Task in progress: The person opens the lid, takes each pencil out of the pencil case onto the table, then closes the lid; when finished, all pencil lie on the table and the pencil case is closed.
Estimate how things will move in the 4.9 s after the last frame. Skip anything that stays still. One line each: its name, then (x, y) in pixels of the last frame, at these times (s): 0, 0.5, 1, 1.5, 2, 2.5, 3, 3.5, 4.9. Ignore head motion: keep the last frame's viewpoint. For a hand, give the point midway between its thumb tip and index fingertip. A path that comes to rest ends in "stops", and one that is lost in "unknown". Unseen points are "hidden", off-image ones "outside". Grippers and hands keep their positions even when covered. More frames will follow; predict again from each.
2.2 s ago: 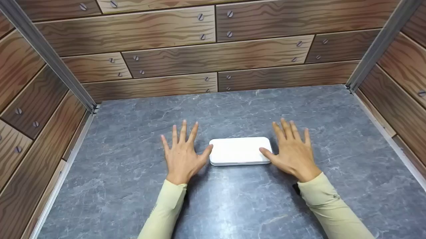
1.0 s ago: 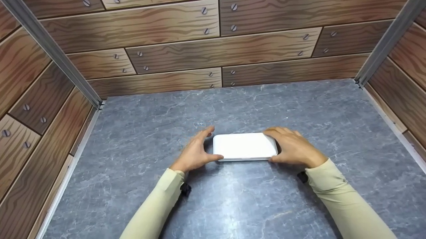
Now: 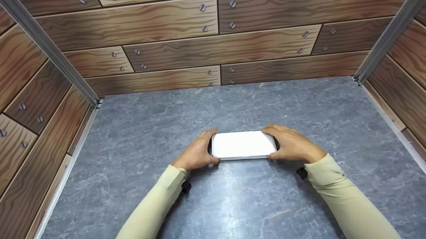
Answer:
white pencil case lid: (244, 144) (243, 141) (242, 131) (240, 119) stops
red pencil: hidden hidden hidden hidden hidden hidden hidden (235, 141) (277, 121)
right hand: (269, 146) (270, 144) (275, 131) (270, 110) (274, 113) (258, 138) (256, 142) (256, 142) (283, 132)

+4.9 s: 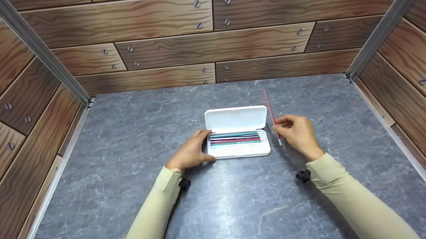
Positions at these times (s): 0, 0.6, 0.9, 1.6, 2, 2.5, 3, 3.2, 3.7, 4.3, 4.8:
red pencil: (272, 118) (275, 135) stops
black striped pencil: hidden hidden hidden hidden hidden hidden hidden (231, 138) (233, 137) (267, 117) (283, 129)
right hand: (279, 129) (281, 144) (280, 145) (258, 137) (253, 141) (253, 141) (254, 141) (253, 141) (257, 141) (278, 132) (287, 139)

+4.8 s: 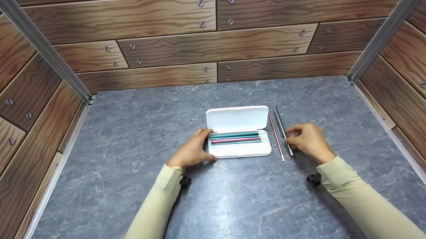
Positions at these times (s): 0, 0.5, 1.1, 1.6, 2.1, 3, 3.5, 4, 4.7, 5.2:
red pencil: hidden hidden hidden hidden hidden (233, 138) (239, 132) (258, 119) (281, 120) (287, 128)
right hand: (288, 139) (287, 144) (286, 146) (272, 132) (257, 140) (256, 142) (259, 139) (274, 133) (290, 137) (294, 142)

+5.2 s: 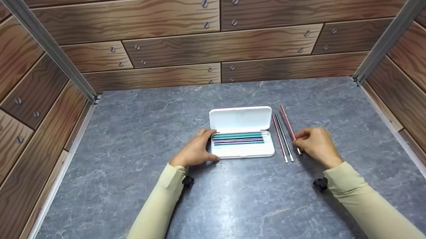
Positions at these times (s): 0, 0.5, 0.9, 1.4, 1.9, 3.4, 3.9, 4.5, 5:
teal pencil: hidden hidden hidden hidden hidden (236, 138) (237, 136) (257, 122) (286, 122)
right hand: (298, 144) (295, 146) (294, 147) (294, 148) (278, 135) (258, 143) (259, 141) (278, 135) (297, 138)

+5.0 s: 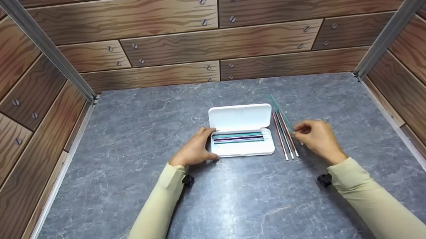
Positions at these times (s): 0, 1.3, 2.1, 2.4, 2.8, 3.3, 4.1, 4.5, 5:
teal pencil: (286, 119) (292, 133) stops
right hand: (298, 135) (298, 145) (298, 142) (290, 135) (264, 138) (259, 141) stops

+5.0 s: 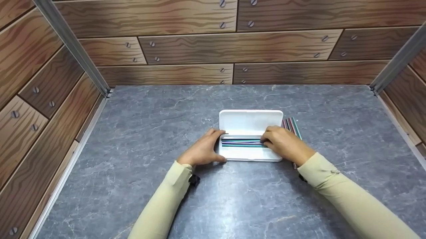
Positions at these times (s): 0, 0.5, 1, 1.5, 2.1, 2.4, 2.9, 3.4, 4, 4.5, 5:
dark blue pencil: hidden hidden (245, 141) (245, 140) (244, 139) (244, 139) (246, 138) (254, 128) (301, 130) (307, 138) (306, 141)
right hand: (267, 145) (268, 146) (268, 146) (268, 145) (267, 146) (268, 146) (268, 146) (276, 141) (307, 142) (314, 150) (312, 151)

